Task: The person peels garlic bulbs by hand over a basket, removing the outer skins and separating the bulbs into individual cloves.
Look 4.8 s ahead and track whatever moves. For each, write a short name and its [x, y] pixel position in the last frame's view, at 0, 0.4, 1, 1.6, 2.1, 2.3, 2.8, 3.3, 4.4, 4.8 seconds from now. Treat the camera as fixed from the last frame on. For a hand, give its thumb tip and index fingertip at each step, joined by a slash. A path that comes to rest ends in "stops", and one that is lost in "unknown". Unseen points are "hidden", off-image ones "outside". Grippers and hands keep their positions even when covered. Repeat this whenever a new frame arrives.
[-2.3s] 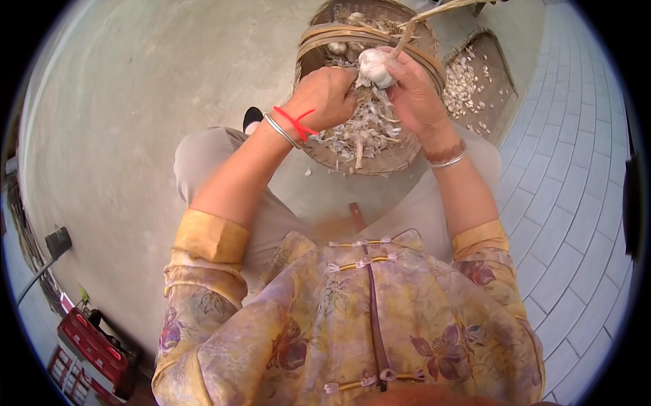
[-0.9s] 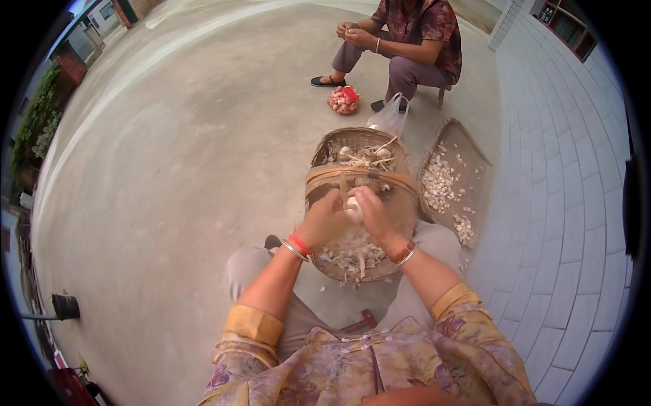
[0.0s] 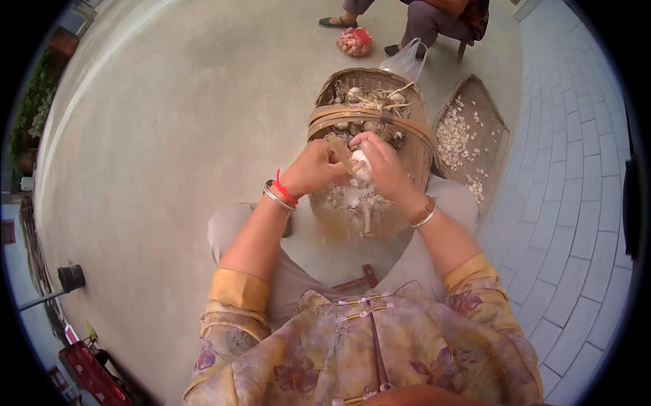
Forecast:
garlic bulb with long dry stalk: [360, 164] [357, 163] [358, 171] [360, 155] [357, 152] [359, 151] [366, 155] [371, 147] [370, 158] [377, 158]
left hand: [356, 163]/[346, 163] [354, 164]/[346, 166] [354, 177]/[358, 154] [361, 163]/[352, 156] [353, 154]/[357, 140] [354, 155]/[353, 148] [350, 144]/[351, 144] [351, 133]/[364, 137] [361, 161]/[360, 149] [365, 157]/[362, 149]
right hand: [365, 143]/[355, 146] [360, 149]/[353, 148] [357, 156]/[346, 138] [348, 157]/[352, 139] [364, 141]/[352, 142] [368, 139]/[353, 140] [371, 141]/[362, 141] [385, 126]/[369, 129] [363, 152]/[361, 145] [373, 142]/[368, 144]

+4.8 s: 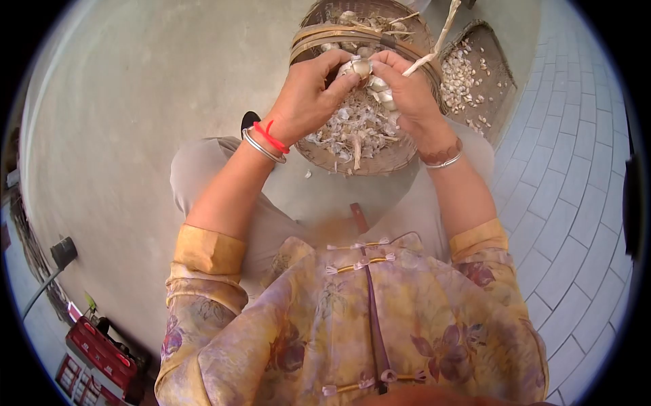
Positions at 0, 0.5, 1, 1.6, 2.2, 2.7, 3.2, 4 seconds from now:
garlic bulb with long dry stalk: [376, 81] [356, 73] [350, 79] [358, 72] [370, 82] [361, 83] [361, 83] [370, 97]
left hand: [361, 78]/[357, 68] [338, 56]/[348, 64] [329, 51]/[326, 65] [339, 66]/[337, 79] [342, 69]/[333, 69] [346, 71]/[328, 81] [330, 64]/[333, 60] [346, 67]/[343, 68]
right hand: [372, 61]/[365, 64] [347, 75]/[353, 63] [347, 70]/[339, 65] [352, 71]/[360, 51] [371, 60]/[347, 55] [360, 64]/[351, 52] [361, 64]/[344, 60] [369, 68]/[354, 76]

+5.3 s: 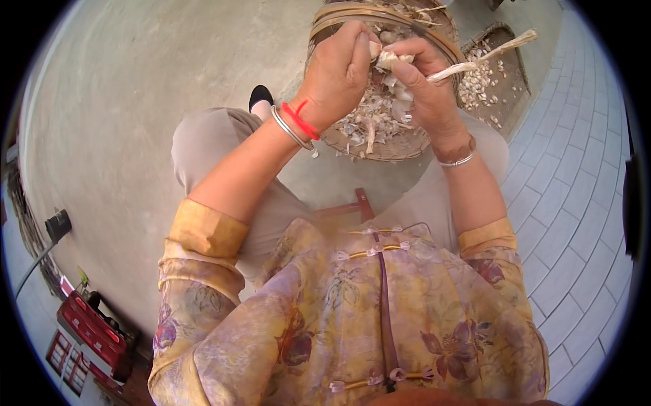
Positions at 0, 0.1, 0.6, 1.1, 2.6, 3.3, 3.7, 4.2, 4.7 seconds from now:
garlic bulb with long dry stalk: [398, 77] [404, 77] [422, 76] [417, 73] [399, 75] [389, 77] [411, 70] [404, 72] [400, 81]
garlic clove: [373, 49] [376, 49] [373, 52] [347, 38] hidden hidden [360, 57] hidden hidden
garlic clove: hidden hidden [416, 49] [410, 45] [385, 63] [381, 58] [380, 41] [367, 42] hidden
left hand: [369, 35]/[374, 44] [369, 34]/[379, 49] [389, 56]/[391, 56] [380, 41]/[363, 48] [376, 64]/[377, 62] [369, 46]/[377, 55] [372, 28]/[391, 30] [390, 43]/[389, 44] [389, 45]/[381, 47]
right hand: [393, 65]/[384, 53] [403, 62]/[390, 49] [437, 48]/[405, 43] [428, 44]/[403, 39] [383, 67]/[383, 62] [394, 50]/[387, 53] [418, 39]/[401, 37] [394, 51]/[383, 46] [393, 50]/[379, 55]

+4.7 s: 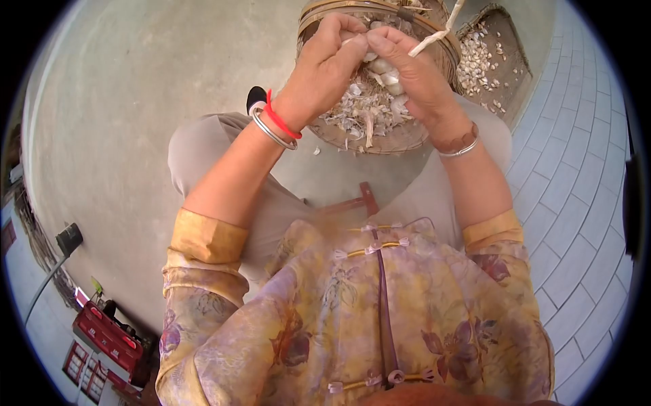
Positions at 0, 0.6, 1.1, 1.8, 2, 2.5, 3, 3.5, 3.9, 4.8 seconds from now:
garlic bulb with long dry stalk: [384, 71] [383, 69] [401, 67] [403, 61] [395, 63] [389, 62] [382, 60] [395, 65] [397, 61] [398, 72]
left hand: [367, 35]/[361, 37] [356, 25]/[360, 42] [352, 22]/[363, 37] [344, 17]/[359, 36] [347, 23]/[361, 44] [364, 31]/[354, 42] [348, 21]/[346, 47] [369, 37]/[349, 52] [352, 19]/[360, 52] [341, 17]/[371, 54]
right hand: [373, 39]/[360, 46] [367, 51]/[363, 53] [390, 39]/[385, 37] [377, 47]/[378, 48] [367, 54]/[371, 48] [369, 56]/[366, 48] [368, 55]/[360, 55] [371, 54]/[366, 57] [371, 48]/[371, 55] [392, 42]/[370, 37]

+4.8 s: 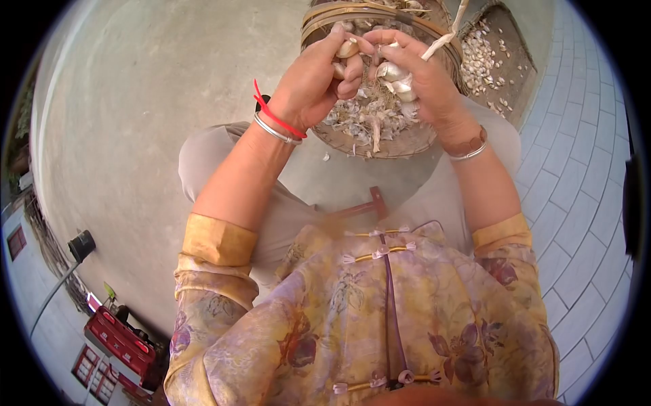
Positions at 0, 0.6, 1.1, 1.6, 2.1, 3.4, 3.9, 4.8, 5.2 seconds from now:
garlic bulb with long dry stalk: [397, 77] [393, 79] [394, 64] [384, 71] [399, 69] [391, 83] [383, 70] [384, 59] [378, 63]
garlic clove: [348, 48] [338, 50] [353, 64] [349, 53] [356, 62] hidden hidden hidden hidden
left hand: [337, 27]/[368, 61] [324, 24]/[359, 41] [343, 24]/[383, 51] [325, 18]/[377, 40] [354, 51]/[362, 43] [380, 61]/[385, 55] [373, 45]/[377, 57] [361, 42]/[365, 73] [357, 51]/[360, 71]
right hand: [388, 48]/[367, 44] [380, 50]/[369, 55] [365, 61]/[364, 52] [354, 67]/[357, 55] [369, 61]/[374, 56] [377, 54]/[356, 43] [372, 70]/[356, 37] [375, 50]/[371, 41] [374, 52]/[366, 46]

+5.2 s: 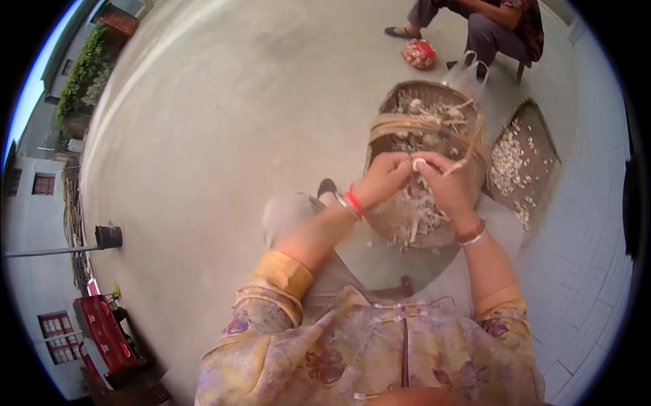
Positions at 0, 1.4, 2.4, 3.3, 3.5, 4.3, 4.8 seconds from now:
garlic bulb with long dry stalk: [421, 173] [428, 181] [433, 175] [508, 209] [505, 204] [470, 218] [488, 224]
left hand: [409, 162]/[409, 176] [413, 160]/[405, 174] [408, 154]/[418, 171] [516, 149]/[515, 159] [503, 141]/[503, 148] [322, 198]/[346, 152] [329, 187]/[364, 169]
right hand: [419, 165]/[415, 160] [429, 160]/[420, 157] [416, 170]/[417, 156] [500, 200]/[496, 197] [508, 191]/[501, 185] [483, 205]/[501, 173] [517, 211]/[531, 136]

